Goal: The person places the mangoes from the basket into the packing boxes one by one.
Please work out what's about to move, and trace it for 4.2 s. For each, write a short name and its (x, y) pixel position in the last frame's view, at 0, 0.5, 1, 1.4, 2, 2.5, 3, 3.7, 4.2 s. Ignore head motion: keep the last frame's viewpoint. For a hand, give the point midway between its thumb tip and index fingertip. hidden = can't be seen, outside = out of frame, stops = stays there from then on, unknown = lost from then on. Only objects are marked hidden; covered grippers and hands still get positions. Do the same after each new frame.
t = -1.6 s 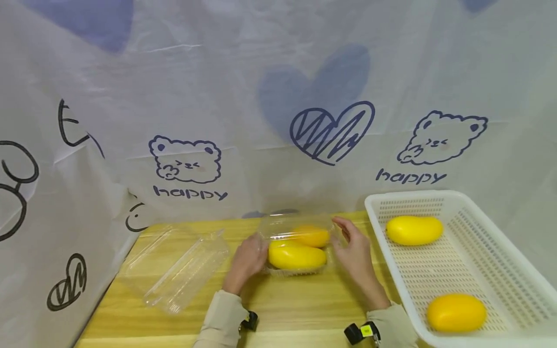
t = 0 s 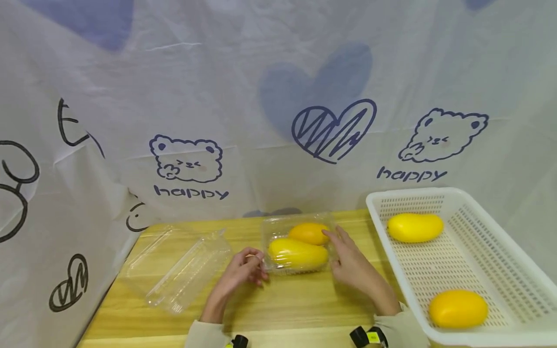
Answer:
right hand: (325, 241) (304, 251) (277, 278) (270, 269) (268, 265) (267, 260) (267, 259) (267, 260) (280, 264)

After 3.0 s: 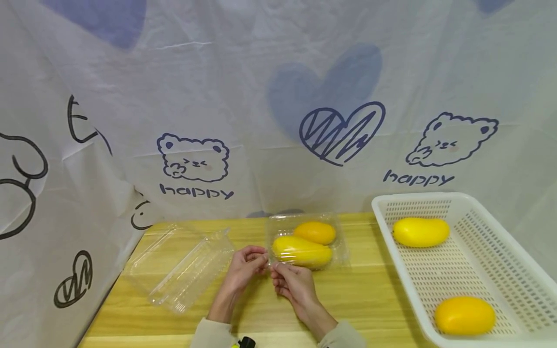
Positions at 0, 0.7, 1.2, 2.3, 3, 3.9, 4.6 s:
left hand: (266, 249) (266, 249) (266, 248) (266, 245) (281, 248) (315, 264) (325, 256)
right hand: (271, 260) (271, 261) (284, 266) (338, 231) (341, 235) (334, 237) (333, 237)

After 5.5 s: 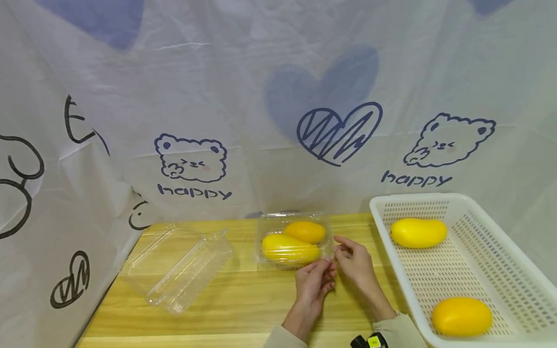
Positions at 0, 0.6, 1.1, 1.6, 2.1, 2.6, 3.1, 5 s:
empty clear plastic clamshell box: (179, 265) (179, 265) (179, 265) (179, 265) (179, 265) (179, 265) (179, 265) (183, 284)
left hand: (328, 255) (328, 254) (328, 255) (317, 259) (289, 250) (226, 234) (165, 251) (138, 301)

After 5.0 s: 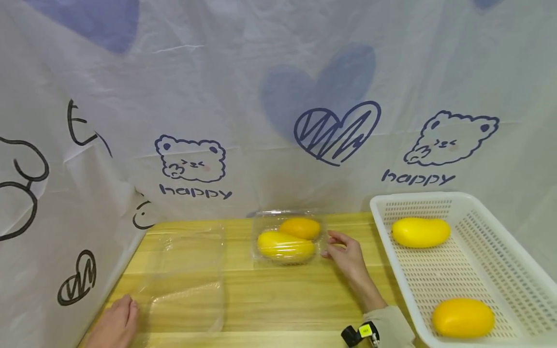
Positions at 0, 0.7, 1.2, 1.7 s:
clear plastic clamshell box with two mangoes: (289, 239) (270, 231) (254, 228) (237, 227)
empty clear plastic clamshell box: (184, 282) (169, 307) (165, 313) (167, 315)
left hand: (140, 299) (115, 321) (109, 330) (109, 331)
right hand: (323, 236) (304, 228) (286, 226) (269, 227)

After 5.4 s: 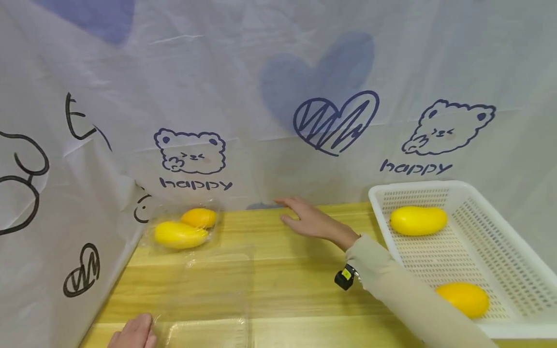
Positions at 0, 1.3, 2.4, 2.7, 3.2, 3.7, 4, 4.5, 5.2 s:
empty clear plastic clamshell box: hidden (263, 291) (285, 260) (293, 257) (303, 257) stops
right hand: (276, 207) (348, 217) (394, 217) (397, 220) (398, 218) (400, 219) (399, 221) (402, 223) (405, 209)

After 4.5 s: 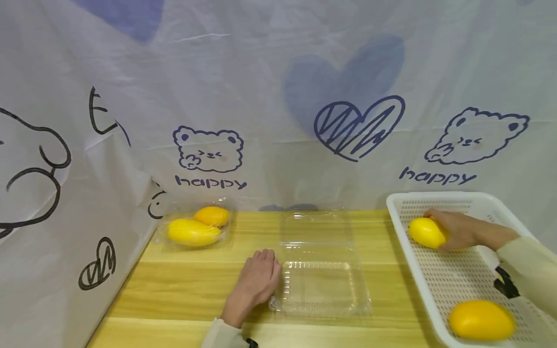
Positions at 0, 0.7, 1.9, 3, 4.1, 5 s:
long yellow mango: (437, 234) (450, 224) (448, 214) (460, 222) (439, 231) (391, 243)
right hand: (420, 232) (424, 218) (429, 203) (443, 207) (421, 222) (376, 234)

